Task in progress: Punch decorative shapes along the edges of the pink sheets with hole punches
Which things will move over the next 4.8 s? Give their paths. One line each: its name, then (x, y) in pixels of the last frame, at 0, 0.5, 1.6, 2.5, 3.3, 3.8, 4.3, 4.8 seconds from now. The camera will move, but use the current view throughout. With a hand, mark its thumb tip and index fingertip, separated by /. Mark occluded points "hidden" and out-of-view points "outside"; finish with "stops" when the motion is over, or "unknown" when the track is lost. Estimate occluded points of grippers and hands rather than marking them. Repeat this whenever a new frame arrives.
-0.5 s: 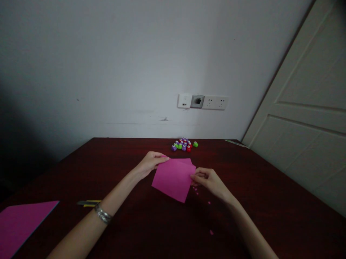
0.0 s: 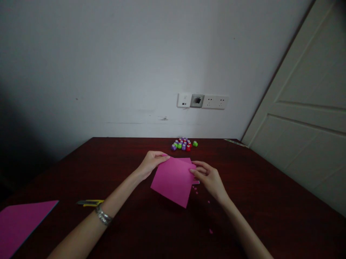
square pink paper sheet: (175, 181) (182, 181) (183, 191) (173, 185) (174, 193) (177, 199) (178, 204) (173, 202)
left hand: (170, 158)/(171, 159) (184, 166)/(187, 158) (184, 166)/(189, 166) (181, 168)/(186, 171) (182, 169)/(186, 172) (179, 162)/(181, 165) (183, 165)/(183, 169) (185, 174)/(186, 157)
right hand: (191, 171)/(191, 164) (191, 168)/(191, 167) (189, 170)/(186, 171) (189, 170)/(188, 172) (186, 172)/(187, 169) (189, 171)/(185, 174) (187, 175)/(186, 178) (187, 178)/(185, 181)

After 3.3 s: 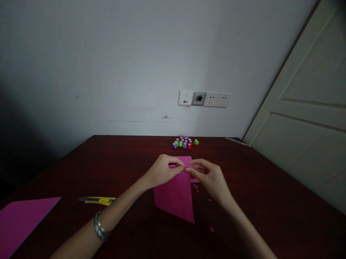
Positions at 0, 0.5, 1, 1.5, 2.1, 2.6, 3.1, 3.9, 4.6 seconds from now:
square pink paper sheet: (175, 191) (178, 198) (178, 203) (174, 201) (180, 201) (174, 202) (175, 191) (179, 182) (181, 182)
punched pink paper strip: hidden hidden hidden hidden hidden hidden (203, 167) (196, 160) (197, 160)
left hand: (183, 167)/(187, 171) (180, 161)/(182, 163) (184, 164)/(184, 167) (186, 172)/(187, 156) (189, 178)/(182, 180) (189, 178)/(174, 178) (184, 167)/(177, 171) (173, 179)/(178, 171) (171, 185)/(172, 181)
right hand: (187, 171)/(188, 167) (190, 170)/(186, 173) (188, 173)/(186, 177) (188, 177)/(186, 179) (187, 168)/(186, 176) (193, 167)/(190, 172) (204, 162)/(194, 156) (197, 168)/(197, 172) (202, 169)/(197, 170)

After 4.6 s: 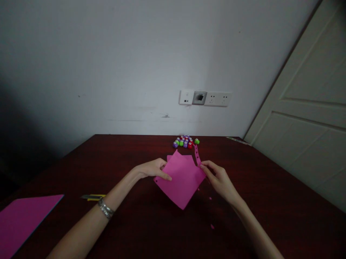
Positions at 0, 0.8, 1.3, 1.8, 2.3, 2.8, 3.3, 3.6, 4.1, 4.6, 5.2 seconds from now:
square pink paper sheet: (181, 178) (175, 167) (184, 151) (187, 167) (189, 184) (192, 198) (189, 195) (192, 203) (189, 201) (182, 189) (185, 183)
punched pink paper strip: (197, 156) (161, 182) (132, 203) (119, 191) stops
punched pink paper strip: hidden hidden hidden hidden (170, 187) (170, 200) (169, 197) (171, 204) (169, 202) (162, 182) (167, 155)
left hand: (172, 182)/(172, 178) (164, 168)/(168, 164) (177, 157)/(178, 152) (179, 170)/(181, 158) (176, 160)/(175, 165) (178, 170)/(177, 172) (177, 169)/(177, 169) (177, 181)/(175, 182) (176, 176)/(176, 176) (176, 164)/(177, 165) (171, 151)/(171, 155)
right hand: (202, 166)/(198, 167) (198, 171)/(197, 176) (135, 194)/(126, 194) (182, 150)/(176, 152) (182, 165)/(180, 166) (179, 171)/(179, 176) (179, 170)/(179, 175) (178, 178)/(181, 185) (178, 173)/(179, 180) (183, 172)/(189, 173) (186, 158)/(184, 161)

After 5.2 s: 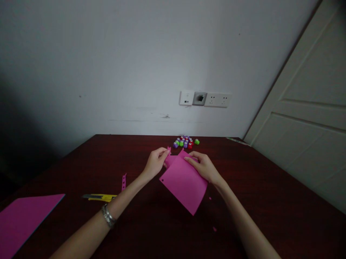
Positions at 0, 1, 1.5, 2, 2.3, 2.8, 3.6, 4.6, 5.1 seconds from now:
square pink paper sheet: (185, 182) (185, 174) (190, 169) (190, 167) (187, 168) (180, 176) (186, 194) (183, 200) (182, 201)
punched pink paper strip: (168, 154) (171, 147) (133, 151) (101, 177) (106, 173) stops
left hand: (171, 151)/(171, 155) (172, 151)/(169, 157) (136, 152)/(132, 156) (109, 165)/(103, 162) (142, 148)/(142, 151) (174, 160)/(173, 166) (184, 162)/(178, 170) (183, 159)/(177, 168) (183, 159)/(178, 168)
right hand: (186, 158)/(184, 160) (192, 153)/(190, 154) (202, 150)/(199, 152) (205, 150)/(203, 152) (202, 153)/(200, 155) (199, 156)/(200, 150) (185, 164)/(184, 173) stops

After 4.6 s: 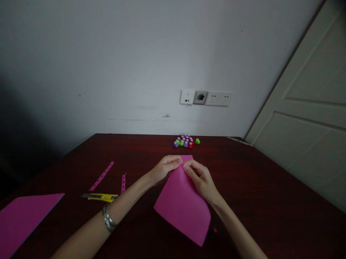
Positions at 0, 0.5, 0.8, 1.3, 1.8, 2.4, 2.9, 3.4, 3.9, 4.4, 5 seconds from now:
square pink paper sheet: (183, 203) (182, 204) (188, 205) (188, 205) (189, 209) (183, 207) (187, 202) (183, 200) (183, 207) (184, 207) (187, 175)
left hand: (183, 160)/(177, 169) (183, 160)/(178, 170) (182, 159)/(179, 170) (184, 166)/(178, 174) (184, 165)/(179, 173) (182, 164)/(178, 172) (181, 157)/(180, 169) (187, 170)/(176, 176) (187, 166)/(182, 175) (185, 164)/(183, 173) (173, 160)/(173, 163)
right hand: (185, 166)/(185, 175) (185, 167)/(185, 174) (187, 166)/(187, 174) (185, 169)/(185, 178) (186, 168)/(190, 179) (185, 168)/(184, 177) (189, 165)/(187, 172) (184, 182)/(184, 184) (181, 178)/(189, 187) (183, 179)/(183, 183) (195, 161)/(194, 162)

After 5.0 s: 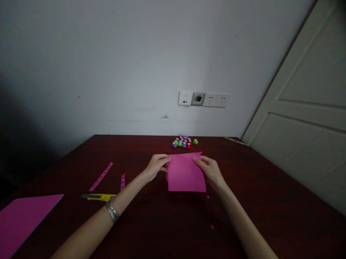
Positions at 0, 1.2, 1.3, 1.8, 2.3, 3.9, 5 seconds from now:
square pink paper sheet: (186, 173) (190, 193) (189, 196) (188, 201) (188, 197) (185, 189) (180, 168)
left hand: (172, 158)/(173, 162) (122, 158)/(122, 156) (138, 149)/(139, 147) (183, 169)/(187, 168) (178, 165)/(179, 169) (175, 176)/(171, 176) (174, 158)/(176, 156)
right hand: (194, 159)/(193, 160) (188, 169)/(188, 172) (185, 171)/(190, 176) (182, 177)/(184, 180) (183, 177)/(188, 183) (190, 168)/(187, 160) (194, 163)/(191, 159)

